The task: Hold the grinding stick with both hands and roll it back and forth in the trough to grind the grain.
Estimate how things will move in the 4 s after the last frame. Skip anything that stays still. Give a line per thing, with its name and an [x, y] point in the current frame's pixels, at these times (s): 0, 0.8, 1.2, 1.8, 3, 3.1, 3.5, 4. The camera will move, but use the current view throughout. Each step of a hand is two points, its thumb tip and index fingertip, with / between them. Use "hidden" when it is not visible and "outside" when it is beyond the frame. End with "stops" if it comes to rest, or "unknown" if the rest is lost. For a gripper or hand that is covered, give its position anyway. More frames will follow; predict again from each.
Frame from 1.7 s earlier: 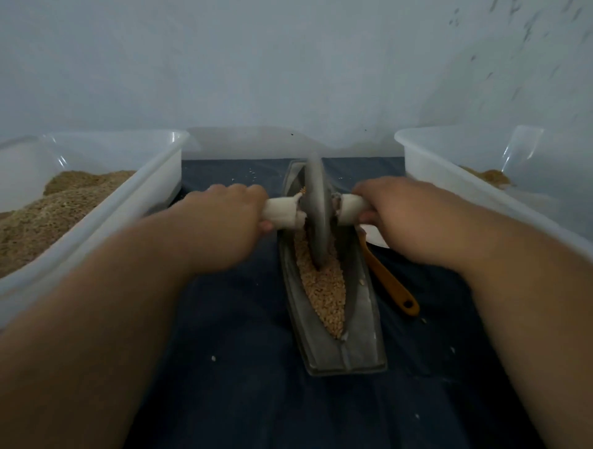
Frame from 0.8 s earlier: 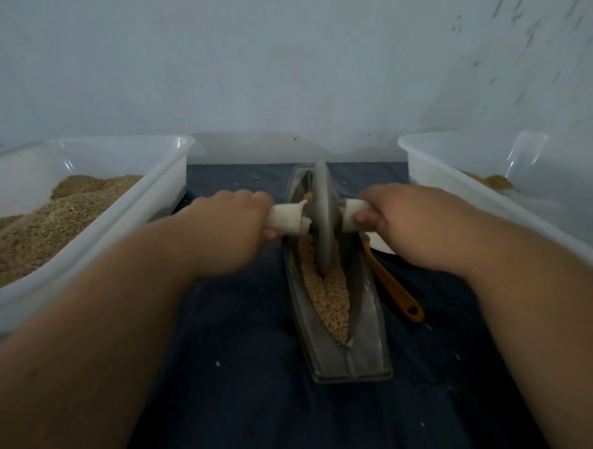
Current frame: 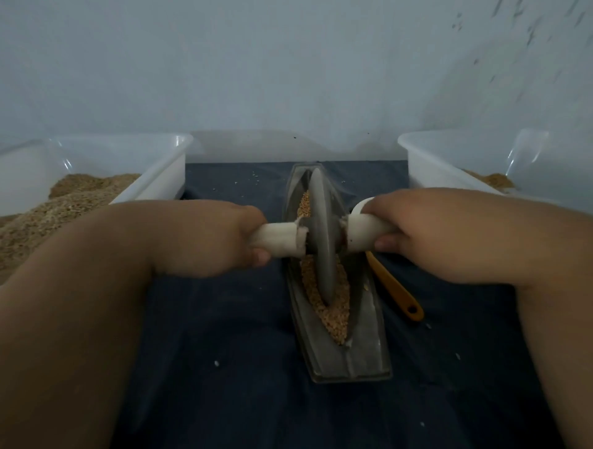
metal grinding wheel with white-wrapped handles: [322, 236] [329, 238] [318, 197] [330, 243] [324, 207] [321, 197] [327, 235] [321, 195]
left hand: [270, 255]/[259, 247] [268, 248]/[264, 243] [270, 210]/[268, 172] [265, 246]/[267, 243] [273, 208]/[272, 191] [273, 205]/[270, 183] [269, 249]/[268, 233] [270, 202]/[267, 178]
right hand: [365, 242]/[364, 235] [374, 249]/[376, 243] [368, 205]/[357, 191] [381, 257]/[380, 247] [384, 220]/[361, 208] [372, 215]/[354, 195] [369, 252]/[376, 240] [353, 209]/[352, 194]

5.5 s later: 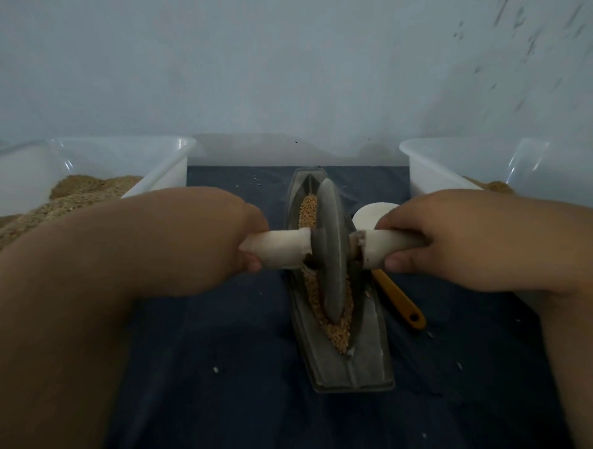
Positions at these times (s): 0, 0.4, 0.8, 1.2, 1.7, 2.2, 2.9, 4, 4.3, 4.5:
metal grinding wheel with white-wrapped handles: [331, 249] [320, 200] [329, 242] [319, 207] [329, 242] [319, 202] [325, 245] [324, 219] [320, 218] [331, 250]
left hand: [265, 261]/[266, 246] [268, 204]/[274, 181] [268, 255]/[270, 233] [265, 214]/[267, 204] [262, 256]/[267, 238] [265, 207]/[274, 186] [262, 253]/[263, 246] [266, 220]/[274, 217] [268, 225]/[276, 211] [264, 267]/[273, 240]
right hand: [376, 263]/[378, 254] [359, 212]/[355, 191] [377, 252]/[372, 247] [366, 213]/[353, 187] [374, 252]/[370, 245] [362, 212]/[355, 179] [371, 251]/[368, 245] [362, 224]/[357, 218] [359, 228]/[353, 210] [382, 256]/[376, 249]

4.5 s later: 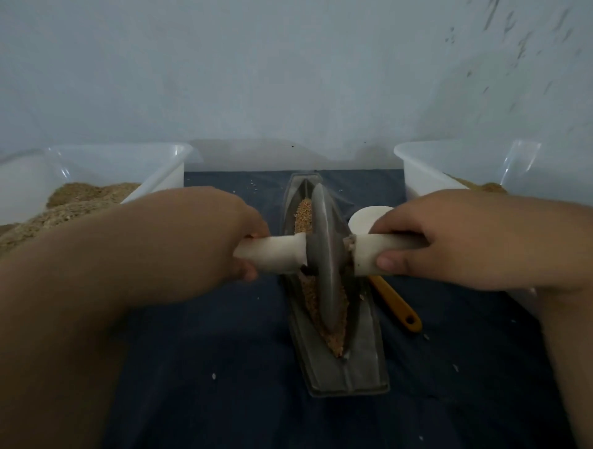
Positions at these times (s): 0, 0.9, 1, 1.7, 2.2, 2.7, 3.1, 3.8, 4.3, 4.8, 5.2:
metal grinding wheel with white-wrapped handles: [326, 255] [322, 247] [322, 252] [314, 227] [318, 225] [318, 204] [321, 237] [308, 217] [318, 210] [320, 223] [320, 241]
left hand: [260, 272]/[269, 245] [262, 265]/[268, 241] [261, 270]/[267, 248] [268, 242]/[263, 221] [263, 225]/[270, 210] [263, 213]/[268, 180] [256, 252]/[261, 239] [254, 231]/[252, 214] [251, 213]/[258, 187] [257, 238]/[258, 219] [243, 249]/[256, 236]
right hand: [376, 260]/[371, 252] [364, 254]/[354, 242] [369, 258]/[362, 252] [361, 236]/[346, 209] [369, 229]/[349, 208] [366, 214]/[354, 182] [378, 238]/[349, 212] [381, 218]/[359, 191] [390, 212]/[373, 183] [375, 236]/[375, 207] [409, 235]/[383, 228]

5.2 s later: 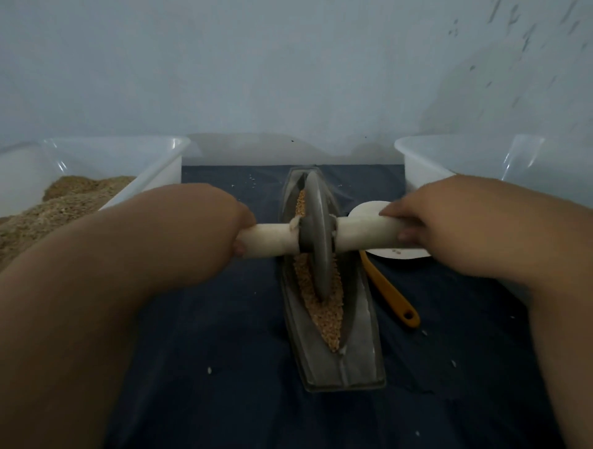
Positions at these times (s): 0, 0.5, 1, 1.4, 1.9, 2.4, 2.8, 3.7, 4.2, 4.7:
metal grinding wheel with white-wrapped handles: [318, 235] [308, 209] [313, 223] [316, 205] [318, 231] [308, 204] [314, 238] [318, 241] [312, 200] [319, 241]
left hand: [240, 243]/[253, 230] [268, 228]/[255, 200] [274, 224]/[251, 233] [278, 211]/[258, 196] [276, 233]/[251, 238] [275, 213]/[259, 196] [273, 246]/[247, 252] [275, 250]/[255, 250] [276, 211]/[262, 189] [274, 246]/[251, 251]
right hand: [408, 229]/[382, 222] [347, 217]/[351, 195] [348, 223]/[352, 216] [344, 208]/[349, 192] [353, 233]/[344, 218] [344, 205]/[345, 167] [354, 240]/[336, 201] [362, 252]/[341, 205] [346, 208]/[347, 164] [363, 244]/[341, 197]

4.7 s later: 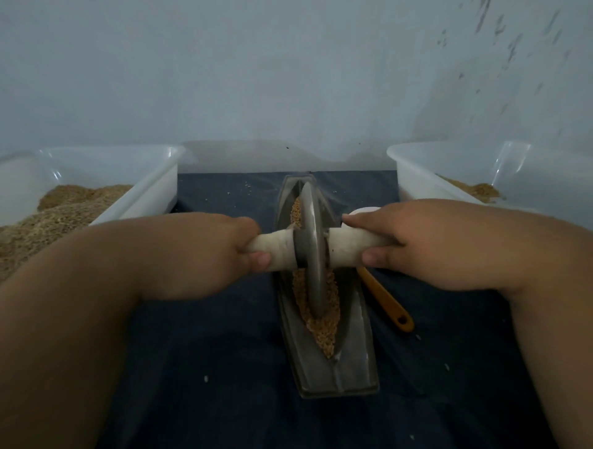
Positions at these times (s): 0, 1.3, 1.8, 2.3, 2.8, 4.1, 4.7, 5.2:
metal grinding wheel with white-wrapped handles: [313, 248] [310, 225] [307, 222] [309, 229] [309, 224] [312, 244] [309, 218] [313, 236]
left hand: [269, 254]/[247, 259] [275, 231]/[253, 229] [274, 229]/[261, 215] [272, 222]/[251, 237] [275, 232]/[257, 224] [272, 258]/[250, 252] [275, 226]/[256, 212] [276, 240]/[249, 240]
right hand: [356, 250]/[335, 205] [343, 229]/[334, 189] [338, 227]/[334, 194] [351, 230]/[329, 198] [346, 229]/[332, 197] [342, 252]/[332, 228] [338, 218]/[327, 182] [346, 233]/[322, 200]

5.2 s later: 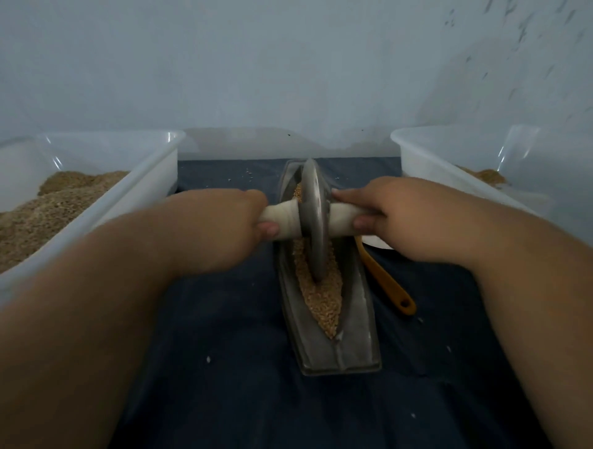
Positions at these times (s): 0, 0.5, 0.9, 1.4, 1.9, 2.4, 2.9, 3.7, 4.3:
metal grinding wheel with white-wrapped handles: [315, 219] [307, 201] [319, 233] [309, 195] [318, 235] [305, 191] [319, 239] [311, 212] [310, 197]
left hand: [277, 223]/[250, 224] [274, 211]/[258, 195] [275, 241]/[250, 242] [274, 205]/[259, 187] [271, 242]/[247, 244] [271, 204]/[260, 183] [275, 252]/[246, 253] [275, 224]/[260, 213] [277, 191]/[265, 190]
right hand: [349, 216]/[324, 183] [339, 199]/[327, 166] [361, 235]/[329, 211] [343, 202]/[333, 169] [362, 232]/[343, 224] [346, 192]/[338, 168] [369, 248]/[343, 224] [343, 218]/[330, 189] [348, 194]/[334, 175]

